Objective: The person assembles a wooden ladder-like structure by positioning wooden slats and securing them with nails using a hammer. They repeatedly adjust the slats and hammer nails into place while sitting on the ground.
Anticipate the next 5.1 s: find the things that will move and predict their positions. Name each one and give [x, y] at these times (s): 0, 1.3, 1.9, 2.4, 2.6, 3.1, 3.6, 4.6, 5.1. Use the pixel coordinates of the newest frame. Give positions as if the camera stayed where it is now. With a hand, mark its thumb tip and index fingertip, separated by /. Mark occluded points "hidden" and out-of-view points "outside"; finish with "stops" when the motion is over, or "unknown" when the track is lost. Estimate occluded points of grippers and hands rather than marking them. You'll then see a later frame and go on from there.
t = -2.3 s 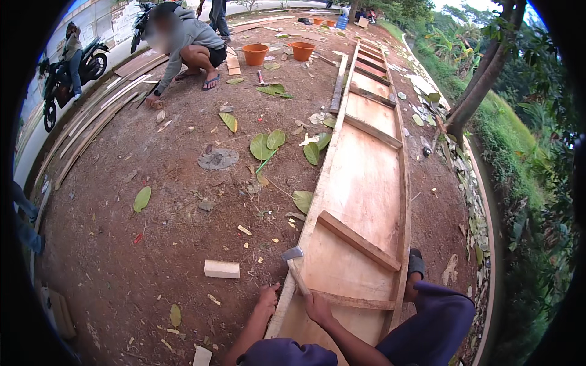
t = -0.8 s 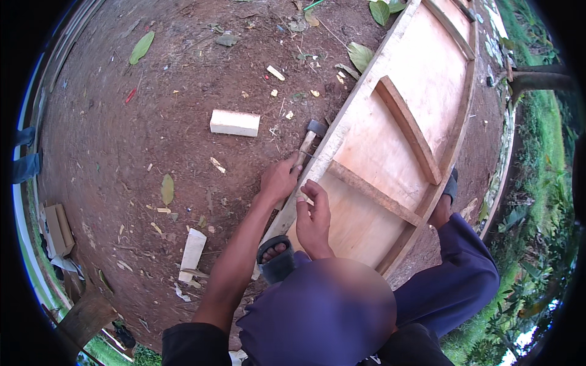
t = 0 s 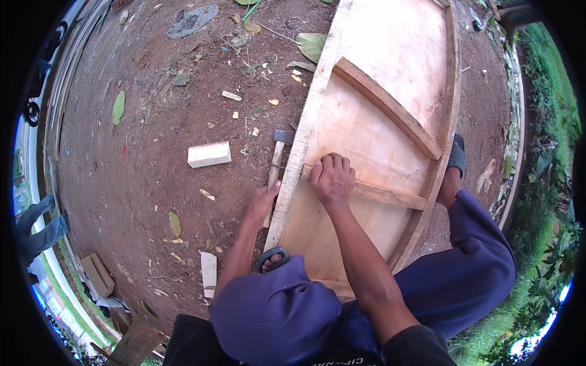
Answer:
hatchet with wooden handle: [277, 165] [271, 169] [230, 156] [284, 144] [205, 106] [180, 101] [151, 77] [290, 149] [240, 136]
left hand: [278, 183]/[285, 192] [285, 196]/[276, 203] [240, 173]/[255, 187] [282, 213]/[267, 215] [306, 211]/[284, 207] stops
right hand: [319, 163]/[323, 163] [315, 170]/[321, 172] [268, 192]/[267, 191] [282, 151]/[304, 143] [211, 121]/[230, 115] [189, 121]/[208, 111] [170, 115]/[193, 107] [283, 159]/[299, 146] [229, 154]/[249, 136]

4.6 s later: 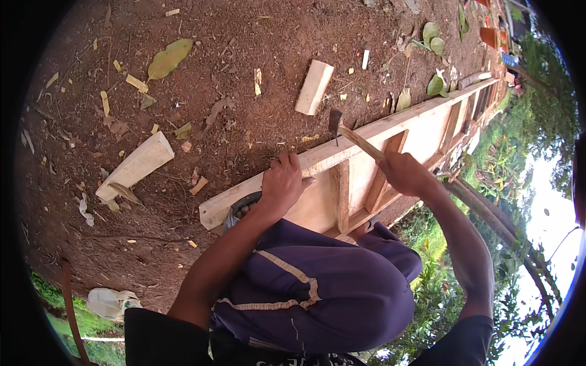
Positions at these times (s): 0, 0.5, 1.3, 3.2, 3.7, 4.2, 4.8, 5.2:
hatchet with wooden handle: [362, 144] [372, 109] [366, 131] [370, 151] [368, 173] [385, 192] [399, 209] [360, 159]
right hand: [379, 158]/[389, 162] [394, 134]/[404, 140] [402, 163]/[403, 160] [398, 168]/[406, 177] [483, 137]/[469, 134] [551, 159]/[546, 138] [371, 199]/[376, 199] [372, 174]/[375, 179]

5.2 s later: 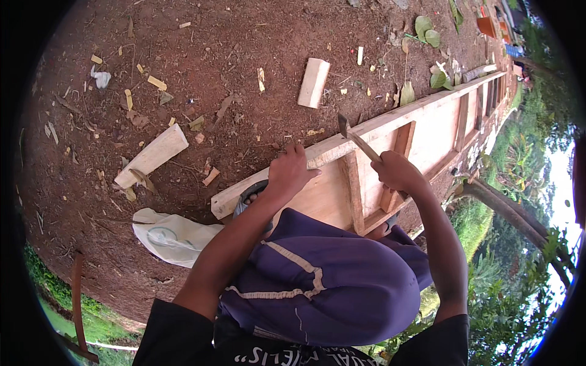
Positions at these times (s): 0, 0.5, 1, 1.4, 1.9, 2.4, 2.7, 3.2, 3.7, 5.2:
hatchet with wooden handle: [365, 148] [361, 149] [357, 150] [364, 153] [434, 154] [436, 146] [435, 144] [436, 138] [429, 169] [380, 246]
reddish wooden slat: [399, 160] [399, 160] [399, 160] [399, 160] [399, 160] [399, 160] [399, 160] [399, 160] [399, 160] [425, 149]
left hand: [318, 175]/[296, 151] [317, 174]/[296, 150] [317, 173]/[297, 153] [328, 167]/[308, 149] [364, 113]/[357, 109] [365, 169]/[347, 174] [346, 185]/[327, 199] [347, 183]/[333, 188] [372, 193]/[352, 193] [366, 242]/[361, 244]

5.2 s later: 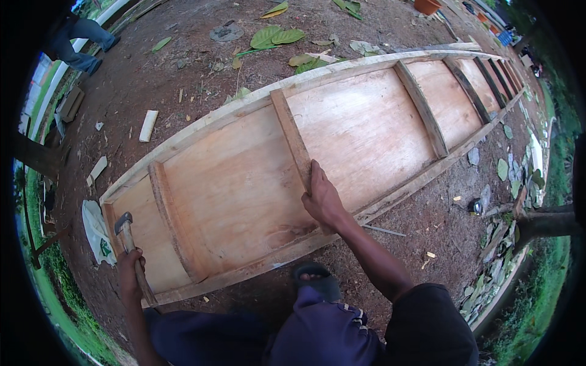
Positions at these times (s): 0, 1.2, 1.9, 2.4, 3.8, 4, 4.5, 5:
hatchet with wooden handle: [130, 249] [146, 253] [149, 250] [208, 214] [227, 221] stops
reddish wooden slat: [300, 156] [309, 148] [317, 148] [313, 154] [308, 161] [307, 158] [308, 160] [317, 150]
bunch of metal nails: hidden [138, 248] [141, 245] hidden [310, 229] [310, 217] [317, 218] [323, 219]
left hand: [138, 251]/[140, 256] [151, 249]/[157, 255] [158, 246]/[162, 252] [218, 222]/[210, 225] [322, 228]/[326, 230] [326, 217]/[325, 225] [325, 210]/[328, 220] [339, 227]/[327, 217]
right hand: [307, 194]/[318, 161] [319, 183]/[329, 151] [325, 183]/[336, 152] [326, 187]/[332, 154] [312, 187]/[316, 161] [312, 184]/[318, 161] [318, 161]/[307, 170] [325, 176]/[338, 165]

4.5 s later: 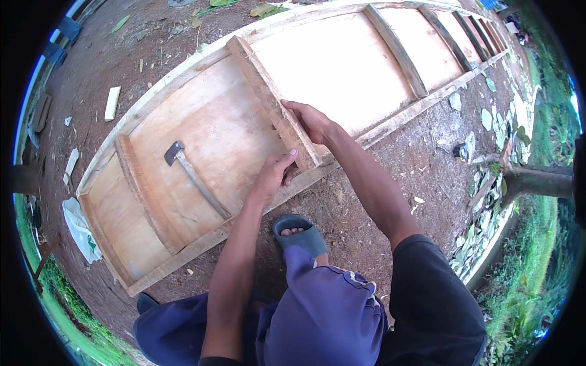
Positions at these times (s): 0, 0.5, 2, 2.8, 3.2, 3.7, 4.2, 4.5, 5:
hatchet with wooden handle: [194, 178] [194, 178] [194, 178] [196, 169] [190, 160] [362, 193] [324, 203] [351, 193] [351, 152]
reddish wooden slat: [273, 101] [283, 89] [284, 92] [287, 85] [286, 86] [283, 96] [276, 98] [280, 97] [286, 94]
bunch of metal nails: [290, 163] [298, 164] hidden [257, 157] stops
left hand: [297, 151]/[303, 163] [315, 170]/[302, 161] [274, 143]/[243, 130] [334, 145]/[313, 127] [333, 148]/[312, 132] [322, 151]/[304, 133] [309, 152]/[299, 131] [314, 149]/[300, 129] [321, 145]/[304, 131]
right hand: [285, 102]/[275, 113] [293, 115]/[307, 103] [293, 117]/[308, 103] [207, 208]/[216, 185] [199, 178]/[208, 162] [360, 215]/[355, 219] [323, 217]/[323, 222] [358, 205]/[360, 199] [375, 175]/[383, 155]

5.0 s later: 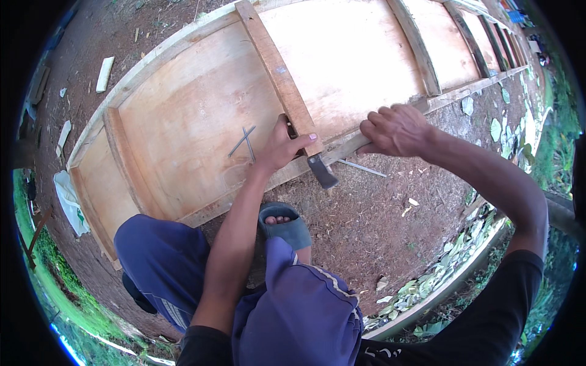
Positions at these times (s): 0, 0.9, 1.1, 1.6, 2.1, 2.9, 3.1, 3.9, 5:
hatchet with wooden handle: [346, 148] [369, 221] [354, 166] [350, 181] [521, 199] [341, 186] [341, 183] [402, 183] [363, 176]
left hand: [314, 136]/[298, 118] [314, 136]/[300, 121] [313, 134]/[301, 122] [308, 115]/[298, 115] [309, 85]/[295, 100] [312, 89]/[294, 99] [309, 87]/[293, 97] [303, 84]/[289, 96] [312, 76]/[300, 92]
right hand: [369, 177]/[381, 155] [365, 202]/[384, 181] [362, 178]/[385, 164] [350, 196]/[361, 202] unknown

